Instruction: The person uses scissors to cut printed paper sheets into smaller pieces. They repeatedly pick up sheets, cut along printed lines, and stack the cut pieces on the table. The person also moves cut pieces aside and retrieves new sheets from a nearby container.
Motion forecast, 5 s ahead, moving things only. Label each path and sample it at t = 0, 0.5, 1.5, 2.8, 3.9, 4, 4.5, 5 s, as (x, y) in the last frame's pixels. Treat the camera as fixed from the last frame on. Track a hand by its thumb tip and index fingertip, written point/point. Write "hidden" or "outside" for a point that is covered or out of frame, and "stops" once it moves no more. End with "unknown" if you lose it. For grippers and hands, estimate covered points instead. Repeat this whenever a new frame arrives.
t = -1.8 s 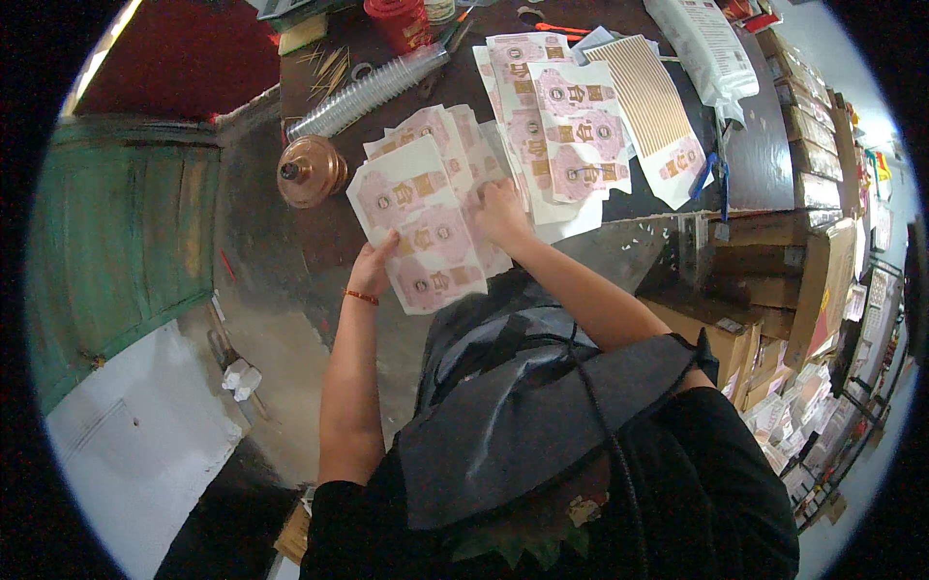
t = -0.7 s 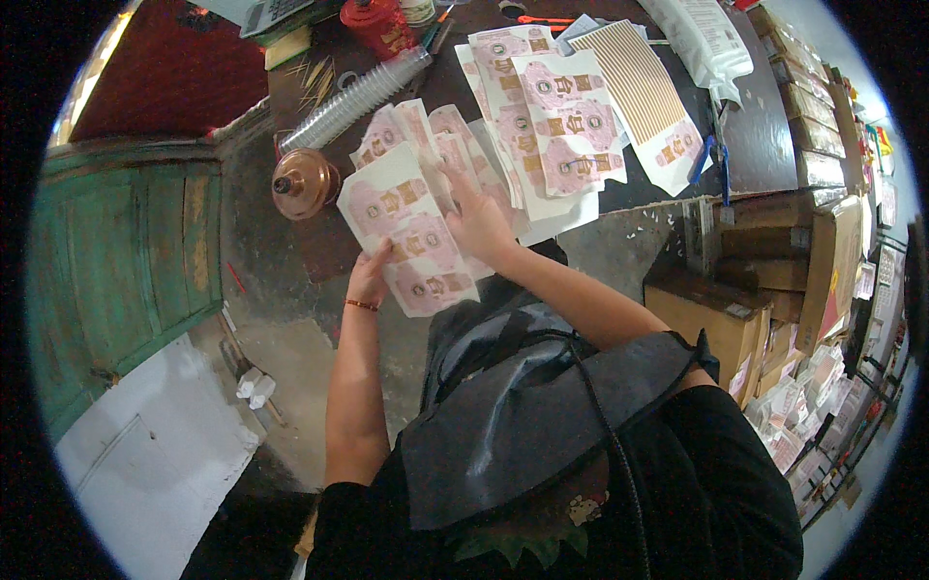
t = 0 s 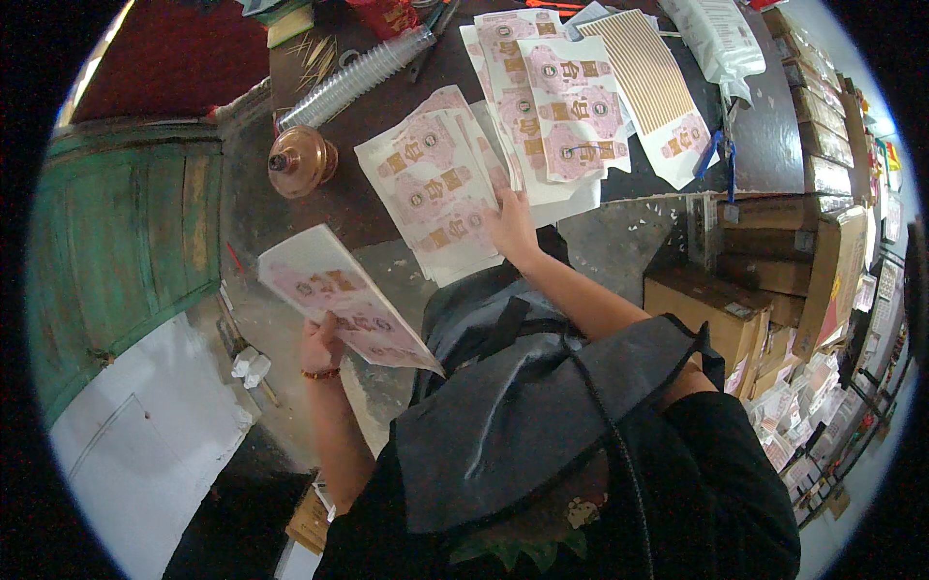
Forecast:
bundle of pink printed label sheets: (343, 300) (402, 246) (351, 276) (511, 302) (348, 322) (356, 322) (375, 220) (397, 227)
thin batch of pink printed sheets: (428, 188) (430, 172) (429, 215) hidden hidden hidden hidden hidden
small pile of pink printed sheets: (464, 145) (464, 145) (464, 145) (464, 145) (464, 145) (464, 145) (403, 170) (431, 137)
left hand: (325, 311)/(330, 297) (376, 257)/(384, 251) (327, 293)/(331, 279) (484, 273)/(470, 227) (343, 344)/(349, 317) (347, 342)/(355, 318) (365, 255)/(369, 235) (373, 248)/(383, 232)
right hand: (486, 211)/(495, 199) (474, 212)/(482, 193) (493, 208)/(487, 187) (543, 295)/(531, 273) (471, 205)/(485, 187) (468, 200)/(486, 173) (453, 183)/(484, 145) (426, 193)/(443, 170)

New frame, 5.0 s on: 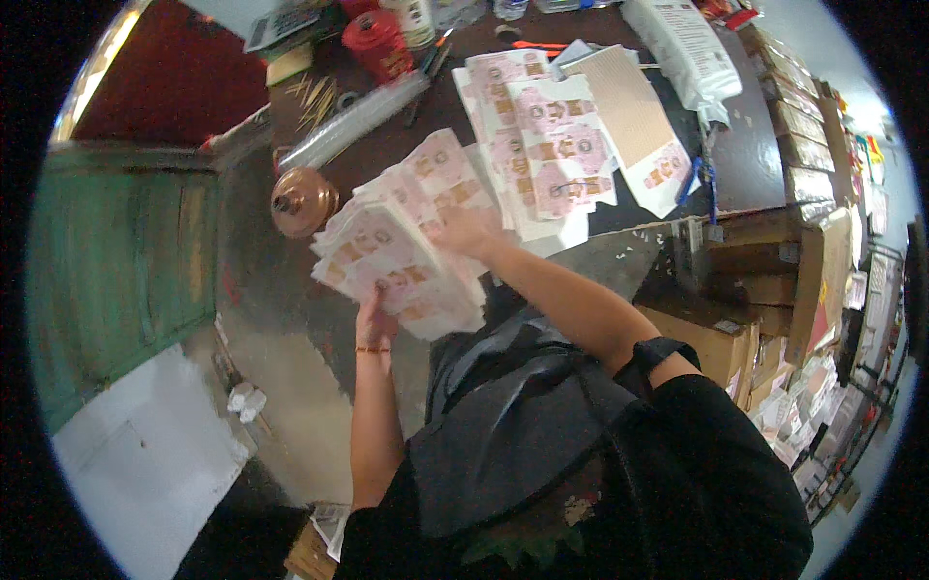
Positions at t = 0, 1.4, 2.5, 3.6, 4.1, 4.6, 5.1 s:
bundle of pink printed label sheets: (395, 267) (433, 222) (394, 268) (324, 359) (332, 325) (346, 304) (373, 268)
large pile of pink printed sheets: (537, 142) (537, 142) (516, 143) (512, 135) (504, 129) (511, 126) (512, 124)
left hand: (373, 287)/(382, 272) (372, 248)/(386, 243) (377, 306)/(382, 284) (347, 286)/(359, 304) (354, 282)/(366, 293) (360, 280)/(371, 285) (372, 268)/(383, 261)
right hand: (422, 234)/(437, 211) (464, 213)/(469, 181) (562, 190)/(583, 189) (543, 181)/(572, 164) (533, 167)/(565, 150) (544, 151)/(555, 140) (526, 164)/(534, 156)

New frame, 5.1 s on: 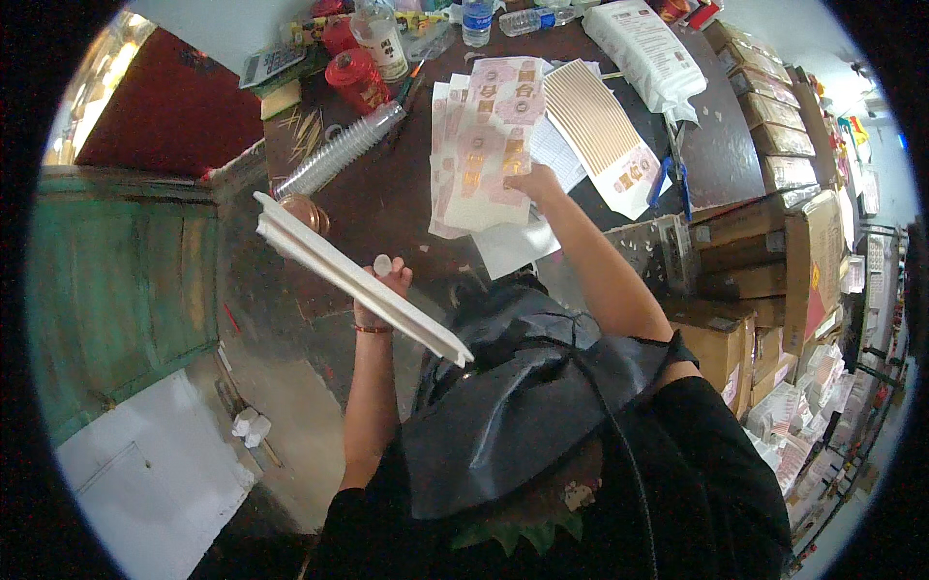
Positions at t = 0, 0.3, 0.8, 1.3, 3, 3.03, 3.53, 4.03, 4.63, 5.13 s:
bundle of pink printed label sheets: (360, 283) (376, 259) (399, 210) (517, 179) (354, 429) (346, 437) (277, 471) (199, 420) (153, 188) (188, 121)
large pile of pink printed sheets: (486, 145) (471, 132) (530, 93) (510, 171) hidden hidden hidden hidden hidden hidden
gold-striped printed sheets: (602, 133) (602, 133) (602, 133) (602, 133) (388, 344) (358, 374) (235, 473) (171, 389) hidden hidden
dark red door curtain: (163, 113) (163, 113) (163, 113) (163, 113) (163, 113) (163, 113) (163, 113) (163, 113) (163, 113) (185, 51)
left hand: (359, 283)/(369, 276) (366, 270)/(385, 249) (418, 212)/(421, 199) (474, 205)/(482, 193) (356, 458)/(357, 419) (350, 464)/(350, 424) (300, 496)/(291, 475) (197, 436)/(193, 415) (139, 204)/(144, 201) (177, 128)/(181, 128)
right hand: (502, 182)/(510, 174) (491, 169)/(503, 156) (607, 188)/(632, 116) (584, 226)/(592, 182) (474, 376)/(463, 329) (438, 397)/(428, 357) (287, 492)/(269, 480) (182, 392)/(191, 380) (197, 154)/(216, 136) (176, 5)/outside

